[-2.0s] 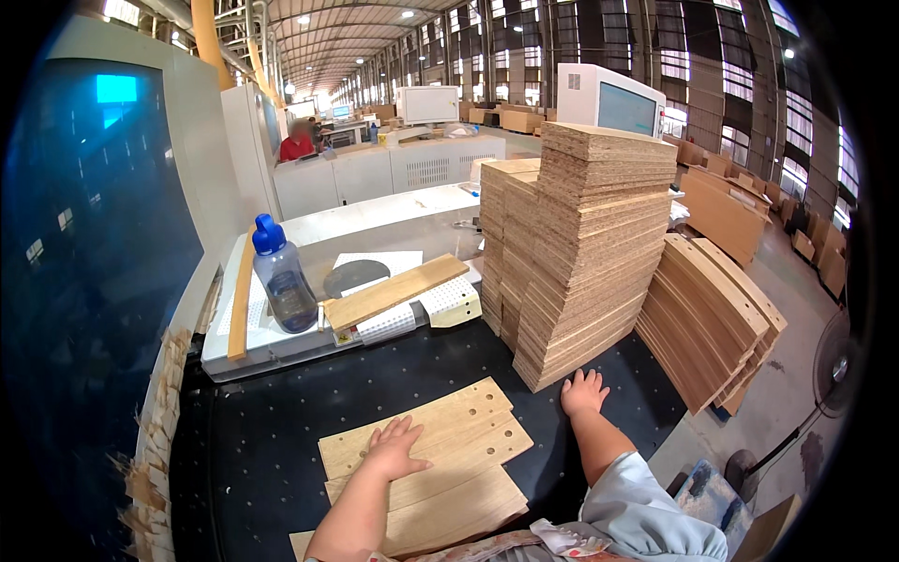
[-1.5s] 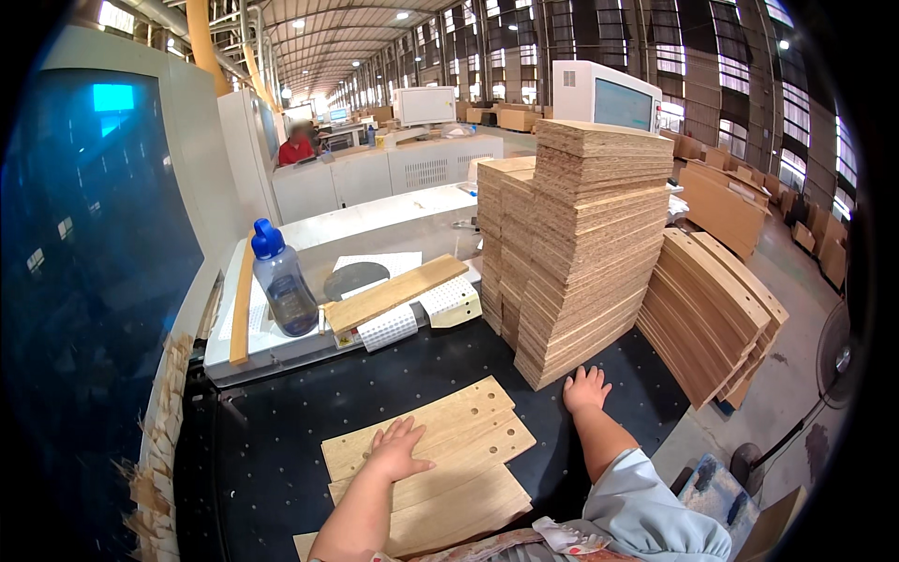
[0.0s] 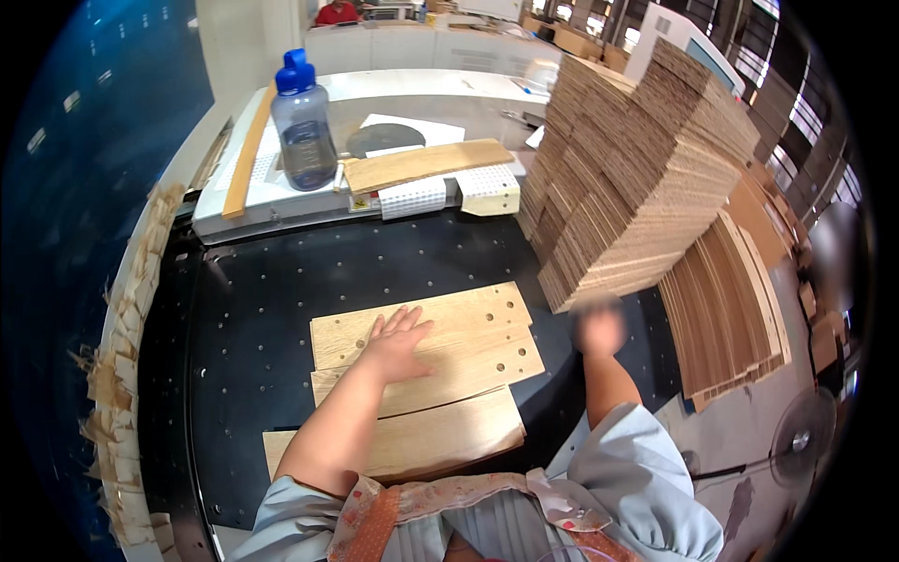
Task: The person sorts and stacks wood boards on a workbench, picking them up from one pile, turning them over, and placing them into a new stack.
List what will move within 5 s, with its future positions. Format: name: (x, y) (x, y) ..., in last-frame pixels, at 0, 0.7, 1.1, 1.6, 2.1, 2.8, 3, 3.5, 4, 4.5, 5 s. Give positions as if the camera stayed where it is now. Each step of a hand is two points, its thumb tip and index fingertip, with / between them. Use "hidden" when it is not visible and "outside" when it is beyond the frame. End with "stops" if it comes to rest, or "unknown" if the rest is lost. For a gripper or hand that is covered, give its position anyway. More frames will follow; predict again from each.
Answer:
plain curved wood board: (399, 444) (399, 444) (399, 444) (399, 444) (399, 444) (400, 430) (398, 426) (403, 428) (408, 430) (409, 434) (402, 439)
left hand: (429, 373)/(429, 323) (426, 375)/(425, 323) (421, 375)/(421, 323) (423, 371)/(420, 322) (407, 339)/(406, 310) (363, 436)/(346, 384) (369, 432)/(348, 382) (384, 461)/(394, 417) (393, 472)/(400, 421) (404, 469)/(395, 417) (397, 447)/(378, 417)
right hand: (589, 315)/(594, 305) (587, 314)/(594, 312) (584, 311)/(600, 307) (582, 313)/(599, 307) (575, 310)/(592, 305) stops

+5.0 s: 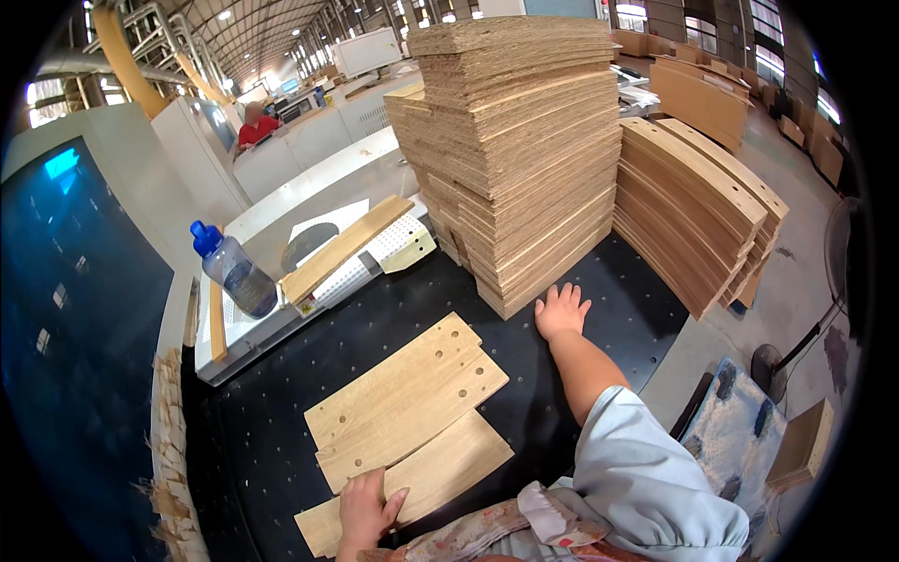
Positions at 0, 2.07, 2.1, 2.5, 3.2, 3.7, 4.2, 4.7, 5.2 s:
plain curved wood board: (410, 485) (406, 517) stops
left hand: (408, 493)/(384, 473) (440, 417)/(408, 384) (438, 415)/(406, 383) (430, 409)/(398, 383) (436, 417)/(406, 387) (435, 419)/(405, 388) unknown

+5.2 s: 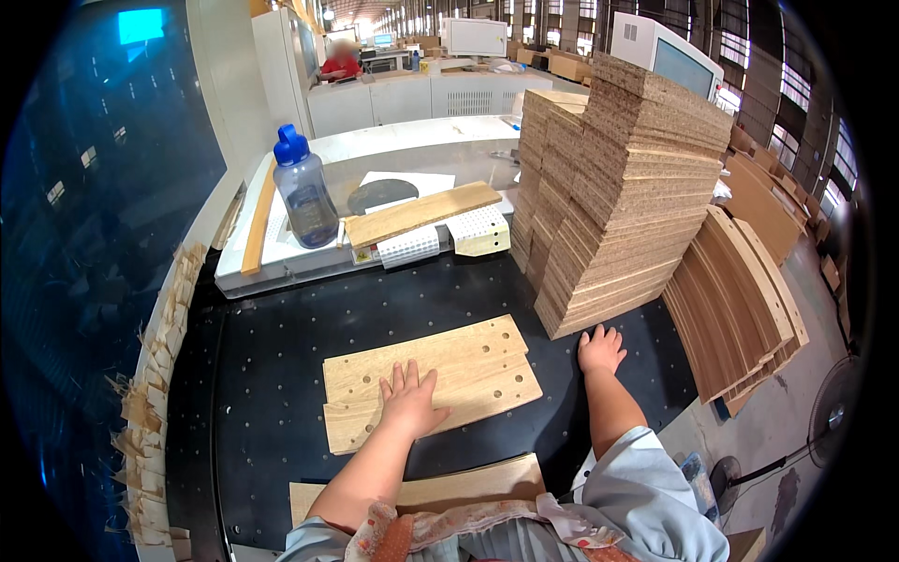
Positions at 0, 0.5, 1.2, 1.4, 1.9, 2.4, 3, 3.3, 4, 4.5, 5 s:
curved wood board with drilled holes: (423, 358) (423, 358) (423, 358) (423, 358) (423, 358) (424, 357) (425, 363) (421, 371) (425, 378) stops
curved wood board with drilled holes: (433, 402) (433, 402) (433, 402) (433, 402) (433, 402) (433, 402) (437, 407) (430, 415) (439, 427) stops

